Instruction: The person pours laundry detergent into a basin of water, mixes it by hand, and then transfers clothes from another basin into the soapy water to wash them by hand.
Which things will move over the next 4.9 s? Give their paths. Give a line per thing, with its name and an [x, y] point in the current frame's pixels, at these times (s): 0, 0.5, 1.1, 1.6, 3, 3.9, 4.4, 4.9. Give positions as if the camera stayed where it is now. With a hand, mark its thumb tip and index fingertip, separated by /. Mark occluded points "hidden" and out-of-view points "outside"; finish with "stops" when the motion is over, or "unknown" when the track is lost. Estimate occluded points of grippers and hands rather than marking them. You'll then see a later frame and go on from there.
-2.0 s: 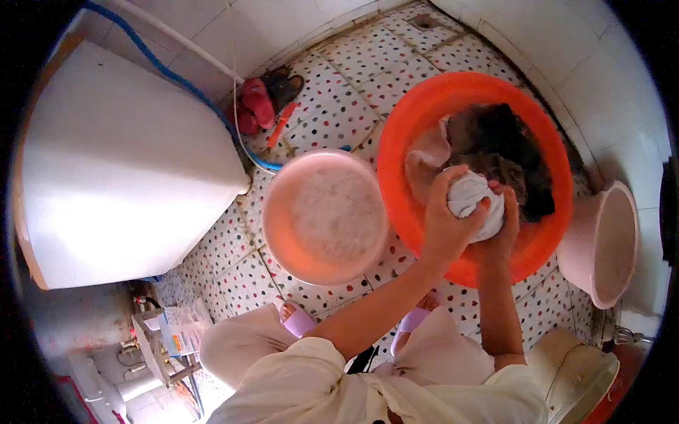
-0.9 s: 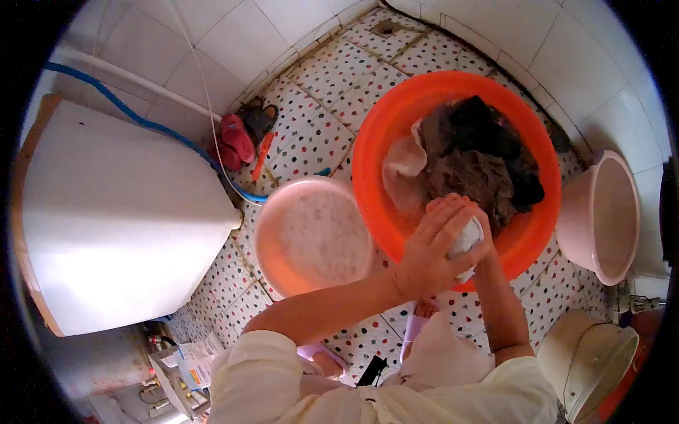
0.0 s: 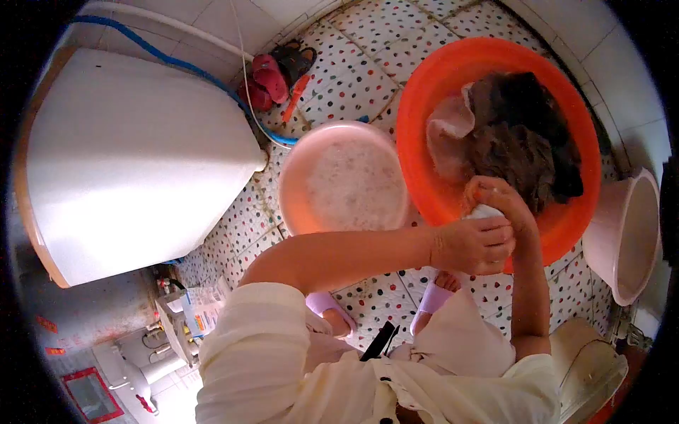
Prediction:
white garment: [485, 220] [464, 213] [333, 188] [357, 190] [352, 188] stops
brown garment: [512, 159] [512, 159] [512, 159] [512, 159] [492, 183] [538, 171] [484, 174] [488, 176]
left hand: [485, 263]/[497, 258] [456, 236]/[481, 215] [335, 177]/[318, 149] [351, 204]/[347, 173] [458, 207]/[453, 201] [475, 199]/[468, 177] [452, 186]/[460, 178] [466, 181]/[469, 164]
right hand: [476, 193]/[473, 203] [476, 173]/[461, 173] [414, 203]/[411, 184] [467, 186]/[471, 170] [470, 187]/[475, 174] [596, 175]/[599, 135] [487, 190]/[491, 160] [502, 182]/[499, 164]

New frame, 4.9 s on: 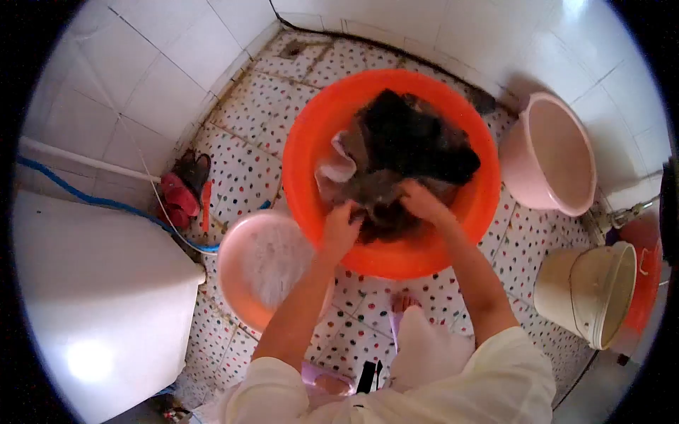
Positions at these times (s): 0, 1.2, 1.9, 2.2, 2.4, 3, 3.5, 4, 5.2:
brown garment: [382, 201] [215, 176] [375, 131] [359, 178] [365, 191] [364, 197] [355, 208] [363, 211] [364, 223]
left hand: [362, 218]/[358, 202] [191, 204]/[149, 159] [322, 184]/[327, 175] [336, 201]/[325, 186] [361, 219]/[342, 191] [380, 233]/[375, 213] [346, 203]/[367, 197] [328, 203]/[328, 199] [334, 206]/[346, 194]
right hand: [398, 198]/[390, 185] [364, 220]/[359, 193] [409, 120]/[373, 65] [370, 160]/[355, 130] [385, 183]/[383, 155] [401, 207]/[393, 179] [352, 217]/[357, 188] [400, 202]/[404, 180] [313, 265]/[291, 232]

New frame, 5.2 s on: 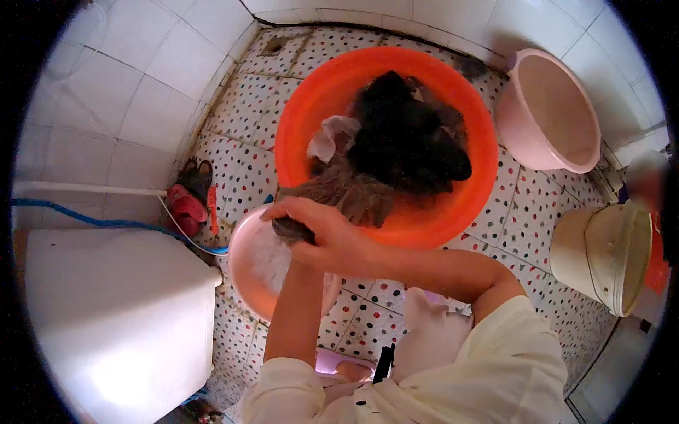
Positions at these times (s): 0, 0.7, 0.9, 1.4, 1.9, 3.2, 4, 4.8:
brown garment: [334, 198] [361, 183] [363, 184] [257, 214] [340, 166] [340, 198] [348, 230] [355, 185]
left hand: [321, 188]/[333, 176] [373, 223]/[362, 189] [376, 223]/[361, 190] [360, 216]/[341, 191] [302, 162]/[288, 152] [322, 184]/[321, 170] [322, 202]/[340, 184] [314, 204]/[313, 191]
right hand: [297, 247]/[271, 217] [397, 191]/[387, 173] [407, 187]/[395, 176] [253, 233]/[231, 218] [404, 146]/[393, 138] [321, 203]/[323, 150] [331, 258]/[316, 237] [397, 136]/[387, 132]

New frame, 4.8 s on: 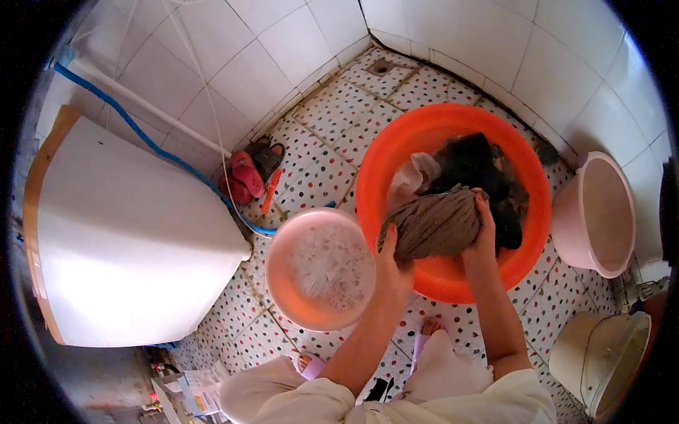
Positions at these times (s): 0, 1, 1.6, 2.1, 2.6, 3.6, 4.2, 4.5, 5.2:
brown garment: [433, 225] [450, 231] [438, 248] [406, 269] [318, 280] [337, 268] [327, 261] stops
patterned brown-pink garment: [512, 189] [512, 189] [512, 189] [512, 189] [512, 189] [512, 189] [513, 187] [502, 188] [498, 196]
black garment: [477, 175] [477, 175] [477, 175] [477, 175] [477, 175] [473, 195] [464, 206] [450, 206] [411, 238]
left hand: [396, 228]/[393, 216] [463, 281]/[477, 268] [453, 295]/[462, 286] [393, 297]/[405, 265] [296, 251]/[303, 252] [335, 249]/[323, 236] [425, 256]/[427, 232] [424, 260]/[423, 237] [407, 256]/[410, 248]
right hand: [480, 197]/[474, 191] [446, 204]/[441, 199] [422, 237]/[420, 224] [412, 225]/[408, 219] [344, 295]/[343, 267] [437, 232]/[443, 213] [501, 202]/[510, 185] [495, 207]/[502, 196] [515, 157]/[520, 159]

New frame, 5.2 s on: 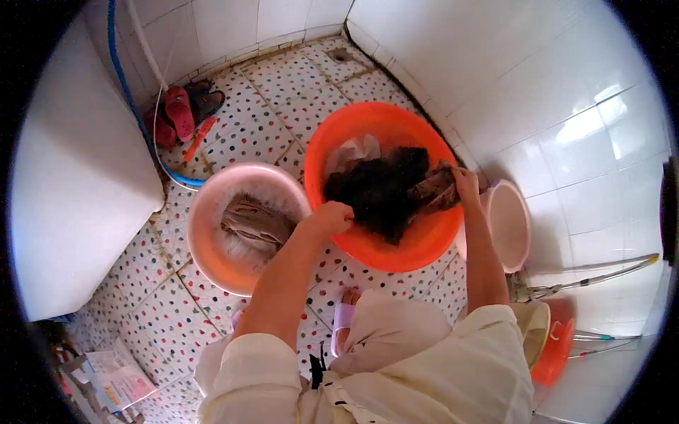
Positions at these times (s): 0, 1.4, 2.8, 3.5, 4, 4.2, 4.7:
patterned brown-pink garment: [436, 188] [391, 164] [404, 181] [390, 177] [400, 158] [397, 164] [383, 172]
left hand: [350, 223]/[350, 217] [375, 154]/[379, 148] [397, 142]/[403, 137] [374, 150]/[374, 146] [374, 100]/[377, 86] [367, 101]/[369, 90] [370, 105]/[365, 98]
right hand: [452, 165]/[453, 167] [441, 121]/[434, 125] [419, 140]/[412, 133] [410, 137]/[401, 129] [444, 113]/[437, 107] [416, 115]/[414, 111] [391, 132]/[399, 110]

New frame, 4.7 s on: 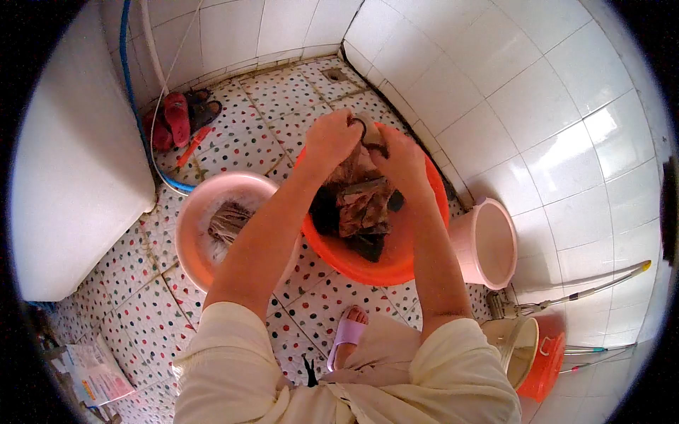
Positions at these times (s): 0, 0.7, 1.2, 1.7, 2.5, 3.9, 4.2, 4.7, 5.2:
patterned brown-pink garment: [361, 185] [407, 174] [386, 188] [420, 185] [396, 192] [389, 206] [462, 186] [413, 198] [386, 177]
left hand: [353, 124]/[349, 117] [360, 175]/[362, 163] [350, 149]/[353, 145] [392, 137]/[391, 139] [352, 179]/[361, 166] [353, 197]/[354, 194] [454, 153]/[466, 137] [408, 190]/[409, 182] [417, 158]/[419, 147]
right hand: [371, 149]/[379, 129] [469, 118]/[464, 102] [454, 162]/[456, 149] [494, 169]/[488, 154] [433, 208]/[438, 193] [418, 223]/[411, 225] [490, 176]/[478, 171] [428, 208]/[442, 167] [370, 214]/[378, 196]

